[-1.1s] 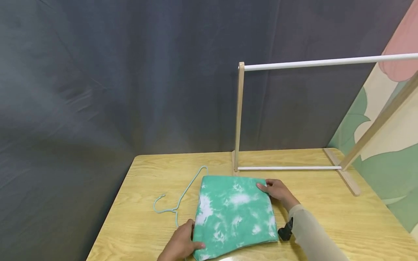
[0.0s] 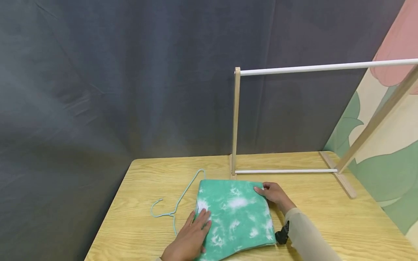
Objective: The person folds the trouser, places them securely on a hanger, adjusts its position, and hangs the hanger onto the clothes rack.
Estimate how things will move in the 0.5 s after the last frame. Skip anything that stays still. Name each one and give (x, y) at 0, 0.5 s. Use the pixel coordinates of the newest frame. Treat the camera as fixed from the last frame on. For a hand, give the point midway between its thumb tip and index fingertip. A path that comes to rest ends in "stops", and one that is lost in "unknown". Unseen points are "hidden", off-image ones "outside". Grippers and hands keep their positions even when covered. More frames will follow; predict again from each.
left hand: (216, 236) (219, 220)

